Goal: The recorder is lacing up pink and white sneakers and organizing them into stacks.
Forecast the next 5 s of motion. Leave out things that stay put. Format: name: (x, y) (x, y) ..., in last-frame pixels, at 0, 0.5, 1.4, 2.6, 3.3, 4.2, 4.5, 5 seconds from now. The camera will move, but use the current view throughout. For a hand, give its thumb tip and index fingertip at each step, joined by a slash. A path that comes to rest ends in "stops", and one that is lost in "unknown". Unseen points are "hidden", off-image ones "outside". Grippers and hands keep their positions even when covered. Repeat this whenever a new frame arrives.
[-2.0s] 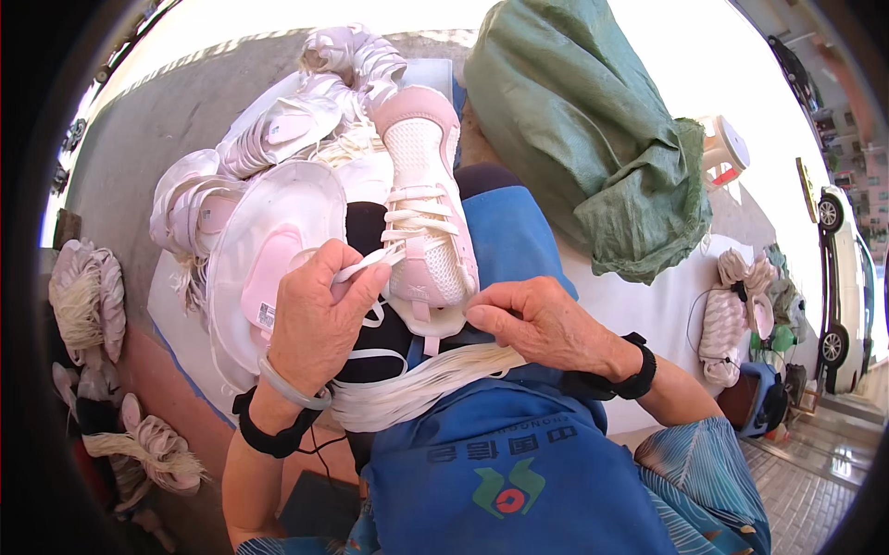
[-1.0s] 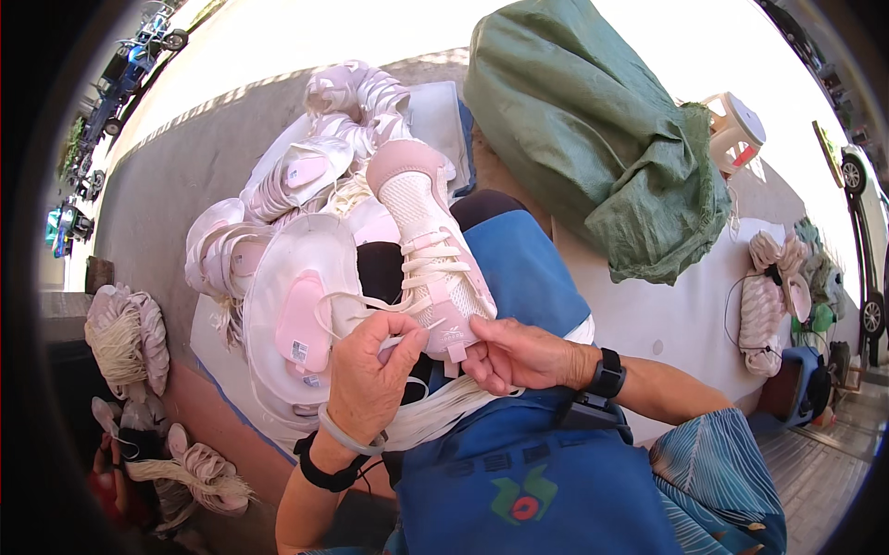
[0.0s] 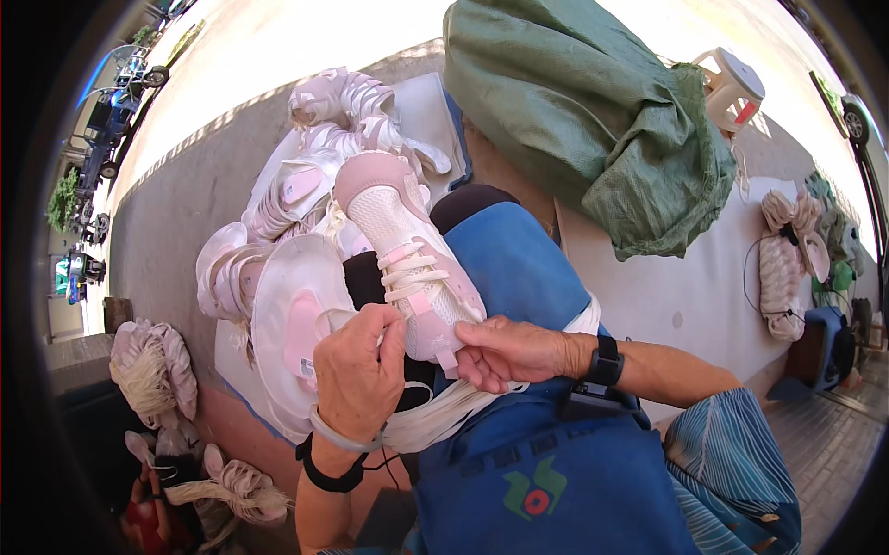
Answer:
white shoelace: (397, 291) (395, 301) (384, 312) (426, 283) (483, 273) (426, 290) (419, 287) (406, 281)
left hand: (399, 322)/(397, 323) (397, 319)/(392, 321) (431, 390)/(434, 383) (403, 308)/(428, 282) (409, 308)/(432, 283) (377, 316)/(374, 311) (395, 315)/(382, 310) (383, 309)/(374, 305)
right hand: (458, 322)/(463, 376) (457, 322)/(467, 376) (466, 370)/(468, 381) (495, 260)/(490, 254) (682, 159)/(682, 178) (479, 281)/(477, 255) (450, 297)/(457, 274) (441, 298)/(446, 279)

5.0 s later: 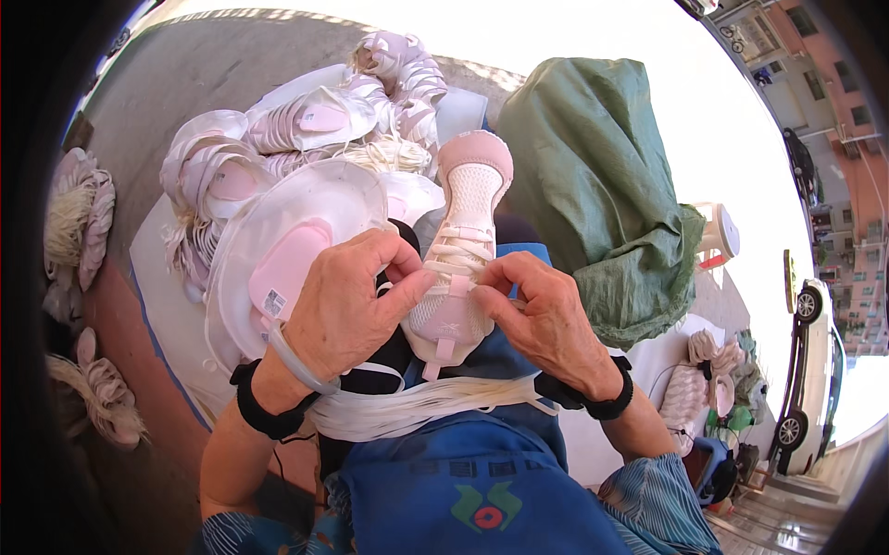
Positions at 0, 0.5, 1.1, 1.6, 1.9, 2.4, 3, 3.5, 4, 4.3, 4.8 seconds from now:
white shoelace: (456, 268) (464, 257) (470, 263) (469, 289) (463, 290) (435, 281) (415, 280) (430, 284) (426, 288) (423, 290) (458, 285)
left hand: (421, 283)/(411, 274) (438, 282)/(438, 276) (435, 291)/(441, 283) (416, 293)/(413, 276) (396, 290)/(385, 282) (408, 302)/(390, 296) (414, 318)/(435, 320) (438, 310)/(458, 305) (402, 317)/(433, 338) (326, 312)/(347, 338) (139, 204)/(162, 163)
right hand: (479, 298)/(489, 284) (479, 294)/(485, 288) (499, 323)/(498, 308) (518, 328)/(515, 313) (530, 330)/(515, 317) (459, 337)/(453, 290) (458, 328)/(457, 276) (480, 308)/(479, 266) (478, 321)/(488, 268) (483, 322)/(492, 272) (534, 290)/(539, 270)

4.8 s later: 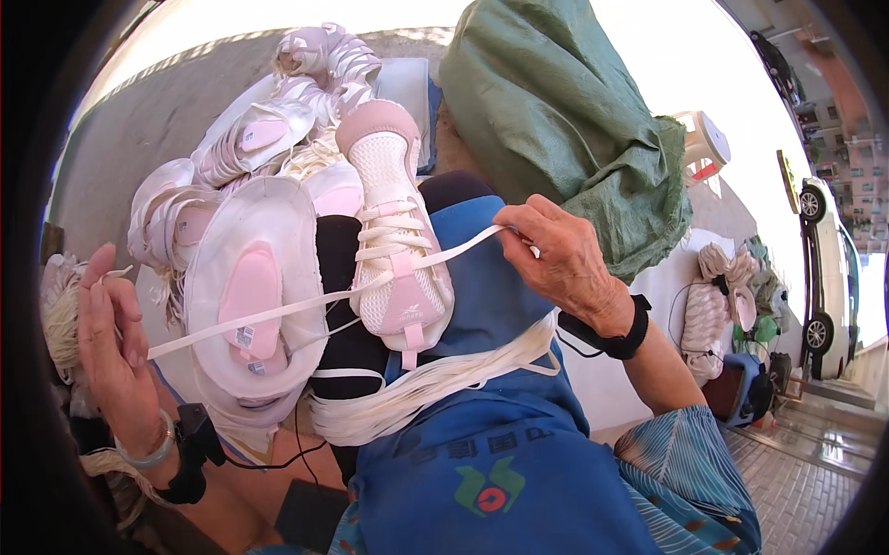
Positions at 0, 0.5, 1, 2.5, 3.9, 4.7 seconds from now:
white shoelace: (396, 271) (397, 268) (387, 275) (389, 252) (394, 251) (395, 280)
left hand: (102, 300)/(109, 255) (332, 314)/(339, 289) (324, 310)/(331, 307) (361, 270)/(371, 282) (366, 276)/(369, 274) (367, 299)/(346, 281)
right hand: (497, 249)/(496, 226) (485, 278)/(488, 264) (409, 336)/(393, 311) (405, 283)/(407, 273) (391, 287)/(399, 283) (445, 347)/(454, 339)

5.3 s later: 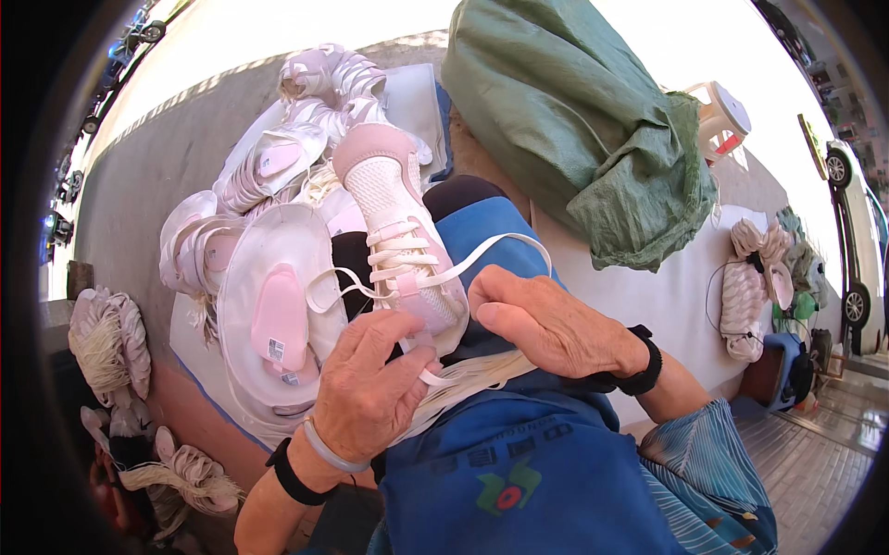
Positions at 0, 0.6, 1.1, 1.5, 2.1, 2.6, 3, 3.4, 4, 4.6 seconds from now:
white shoelace: (414, 280) (420, 280) (427, 272) (429, 268) (403, 261) (407, 259) (414, 255) (412, 259) (414, 260) (410, 273)
left hand: (430, 367)/(433, 352) (427, 359)/(424, 348) (416, 312)/(414, 282) (415, 303)/(415, 288) (421, 293)/(422, 269) (424, 292)/(420, 281) (428, 289)/(423, 278) (425, 292)/(421, 287) (434, 291)/(431, 280) (371, 390)/(363, 385)
right hand: (477, 329)/(485, 315) (496, 299)/(486, 310) (472, 296)/(455, 287) (465, 284)/(456, 269) (457, 293)/(450, 280) (453, 297)/(454, 271) (454, 304)/(459, 274) (451, 302)/(454, 267) (465, 295)/(455, 269) (441, 333)/(419, 297)

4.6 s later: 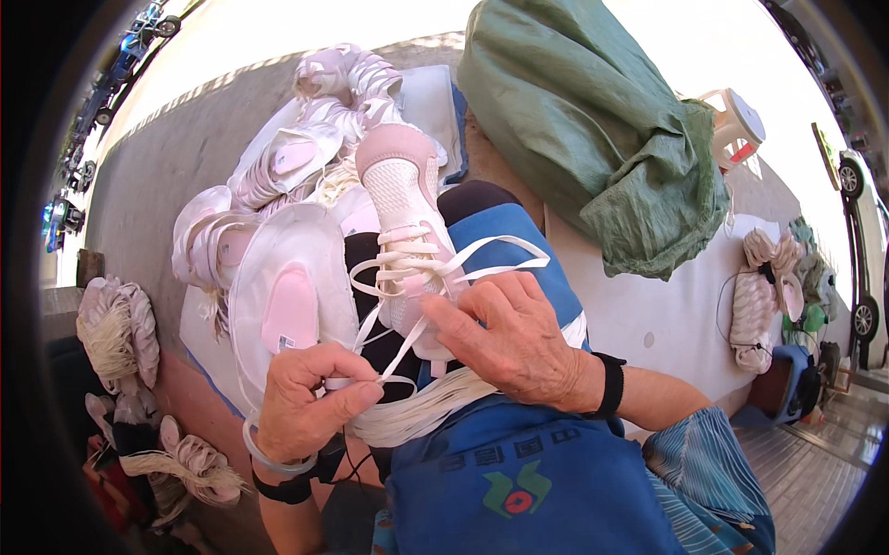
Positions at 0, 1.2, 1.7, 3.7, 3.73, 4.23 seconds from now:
pink and white sneaker upper: (411, 243) (413, 241) (414, 246) (414, 242) (416, 240) (430, 238)
white shoelace: (424, 275) (422, 279) (404, 274) (417, 280) (417, 276) (443, 271)
left hand: (381, 389)/(374, 383) (349, 313)/(363, 305) (350, 375)/(363, 360) (414, 357)/(417, 372) (416, 356)/(418, 370) (462, 372)/(454, 369)
right hand: (452, 335)/(432, 299) (424, 438)/(430, 417) (454, 282)/(455, 258) (423, 420)/(409, 406) (430, 387)/(413, 370) (508, 299)/(466, 268)

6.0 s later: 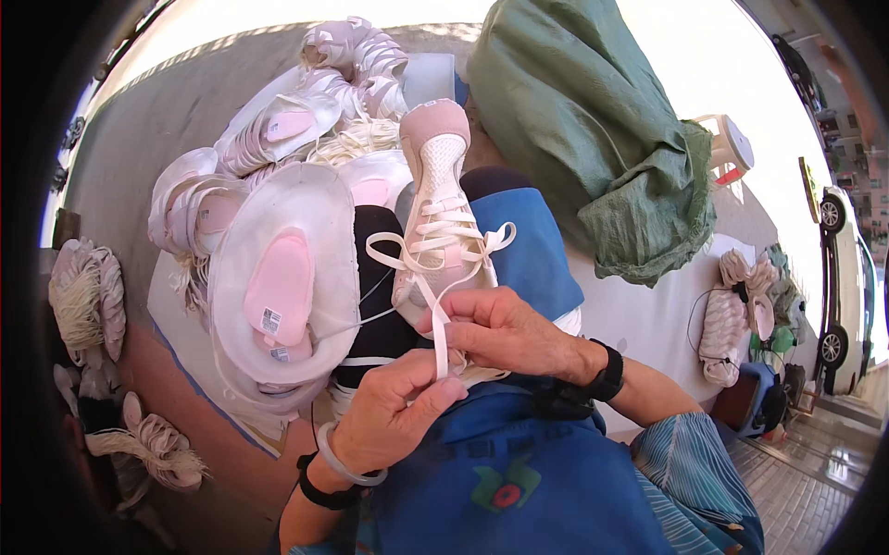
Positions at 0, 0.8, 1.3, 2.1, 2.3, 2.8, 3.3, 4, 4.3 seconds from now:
left hand: (458, 387)/(460, 388) (254, 317)/(288, 363) (293, 310)/(303, 354) (370, 310)/(374, 306) (364, 306)/(367, 295) (377, 312)/(373, 305) (384, 315)/(381, 308) (373, 302)/(375, 299) (372, 288)/(370, 287)
right hand: (439, 323)/(423, 330) (512, 306)/(511, 306) (479, 289)/(502, 278) (492, 261)/(488, 246) (529, 244)/(533, 239) (552, 266)/(554, 266) (554, 310)/(553, 298) (547, 313)/(525, 304) (543, 308)/(520, 300)

